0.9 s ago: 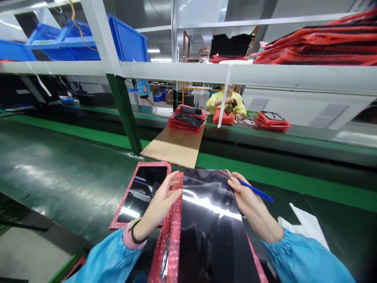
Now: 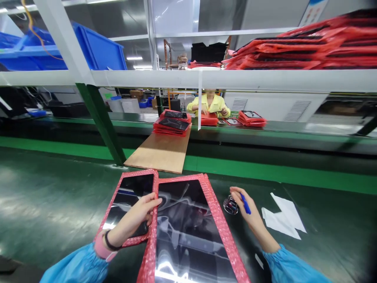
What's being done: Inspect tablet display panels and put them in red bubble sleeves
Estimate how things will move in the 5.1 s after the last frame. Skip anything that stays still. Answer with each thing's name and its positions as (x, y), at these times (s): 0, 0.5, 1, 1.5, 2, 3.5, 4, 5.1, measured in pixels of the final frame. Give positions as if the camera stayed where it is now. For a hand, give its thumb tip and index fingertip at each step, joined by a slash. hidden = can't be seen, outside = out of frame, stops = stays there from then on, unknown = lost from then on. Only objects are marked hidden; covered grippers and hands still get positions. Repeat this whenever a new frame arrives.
blue pen: (244, 203) (254, 205) (262, 208) (242, 237) (234, 244) (272, 211) (256, 202) (271, 197)
black tablet display panel with protective film: (188, 230) (169, 215) (122, 206) (129, 198) stops
red bubble sleeve: (191, 230) (168, 223) (120, 211) (127, 201) stops
black tablet display panel with protective film: hidden (182, 235) (182, 235) (182, 235) (182, 235) (193, 184) (191, 178) (208, 178)
left hand: (166, 199)/(160, 204) (154, 193)/(155, 179) (119, 194)/(123, 181) (127, 178)/(126, 173) (161, 215)/(161, 210) (176, 168)/(169, 148) (175, 165)/(167, 146) (192, 187)/(203, 184)
right hand: (232, 194)/(234, 190) (239, 193)/(238, 189) (245, 190)/(244, 189) (212, 217)/(209, 225) (195, 244)/(213, 256) (230, 182)/(221, 176) (219, 176)/(212, 179) (253, 177)/(221, 178)

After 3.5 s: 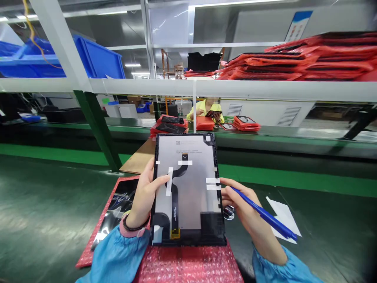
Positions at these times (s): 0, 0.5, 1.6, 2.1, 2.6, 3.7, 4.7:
blue pen: (263, 213) (248, 205) (260, 199) (266, 210) (272, 220) (241, 220) (253, 220)
black tablet display panel with protective film: (187, 189) (185, 183) (202, 183) (204, 175) (215, 176) (180, 169) (182, 189)
left hand: (172, 173)/(165, 153) (171, 170)/(163, 152) (187, 192)/(197, 188) (202, 223)/(207, 221) (168, 163)/(167, 168) (136, 161)/(139, 160) (144, 166)/(146, 171)
right hand: (224, 185)/(215, 181) (213, 180)/(207, 183) (244, 180)/(215, 182) unknown

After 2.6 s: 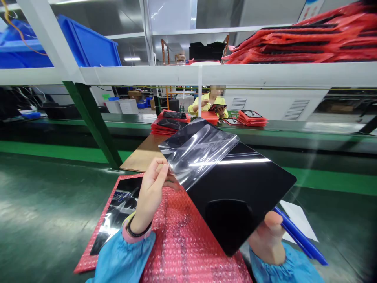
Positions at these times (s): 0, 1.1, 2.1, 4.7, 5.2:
blue pen: (299, 236) (267, 242) (281, 241) (285, 202) (268, 183)
black tablet display panel with protective film: (227, 181) (185, 172) (187, 198) (218, 213) (224, 210)
left hand: (170, 164)/(168, 169) (132, 162)/(136, 161) (142, 168)/(144, 174) (184, 241)/(164, 229) unknown
right hand: (275, 209)/(247, 185) (217, 215)/(211, 188) (229, 208)/(218, 205) (245, 176)/(266, 170) (239, 168)/(249, 160)

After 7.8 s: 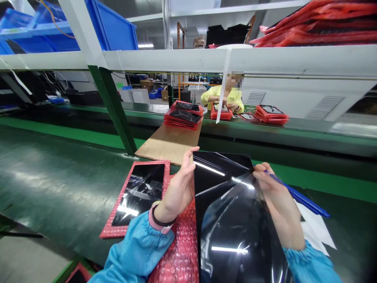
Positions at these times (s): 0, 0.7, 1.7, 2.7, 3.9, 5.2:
blue pen: (297, 194) (249, 187) (265, 206) (286, 224) (266, 237) (275, 249)
black tablet display panel with protective film: (233, 220) (209, 231) (208, 234) (142, 190) (145, 194) (145, 194)
red bubble sleeve: (183, 244) (183, 244) (203, 232) (140, 195) stops
black tablet display panel with protective film: hidden hidden hidden (209, 237) (209, 237) (193, 211)
left hand: (195, 163)/(198, 148) (170, 182)/(168, 175) (180, 192)/(174, 185) (134, 163)/(134, 162) (183, 196)/(178, 186) (173, 188)/(176, 162)
right hand: (253, 171)/(267, 166) (222, 179)/(226, 173) (251, 197)/(248, 194) (262, 197)/(240, 194) (235, 223)/(241, 238) (241, 212)/(232, 205)

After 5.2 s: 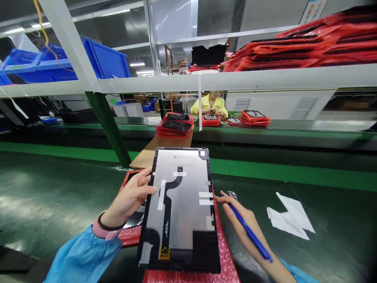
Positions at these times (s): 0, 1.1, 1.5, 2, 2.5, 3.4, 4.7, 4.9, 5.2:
blue pen: (250, 232) (255, 197) (258, 195) hidden hidden (249, 208) (258, 224) (261, 224) (263, 233)
black tablet display panel with protective film: (181, 208) (199, 178) (213, 170) (216, 174) (222, 175) (185, 162) (191, 173) (188, 178) (181, 183)
left hand: (161, 188)/(164, 167) (179, 172)/(177, 152) (188, 182)/(203, 173) (205, 203)/(217, 201) (188, 186)/(194, 187) (149, 165)/(150, 168) (146, 160)/(148, 159) (145, 160)/(147, 161) (140, 160)/(145, 162)
right hand: (222, 205)/(216, 201) (224, 173)/(221, 172) (258, 186)/(228, 163) unknown

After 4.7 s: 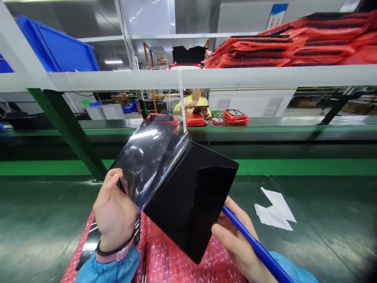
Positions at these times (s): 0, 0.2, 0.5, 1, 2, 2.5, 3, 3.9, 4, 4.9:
blue pen: (257, 247) (260, 247) (262, 253) (278, 250) (237, 236) (257, 228) (284, 218) (239, 193) (243, 194) (264, 199)
black tablet display panel with protective film: (176, 185) (172, 192) (164, 199) (165, 205) (176, 220) (179, 233) (193, 235) (194, 215) (188, 219) (203, 220)
left hand: (117, 175)/(119, 173) (117, 174)/(118, 176) (111, 174)/(116, 177) (115, 174)/(114, 179) (128, 203)/(142, 210) (134, 246)/(149, 246) (146, 248)/(169, 253) outside/(140, 208) (170, 277)/(148, 204) (155, 184)/(157, 162)
right hand: (214, 224)/(210, 204) (221, 219)/(213, 205) (220, 224)/(217, 234) (221, 220)/(207, 238) (201, 247)/(206, 192) unknown

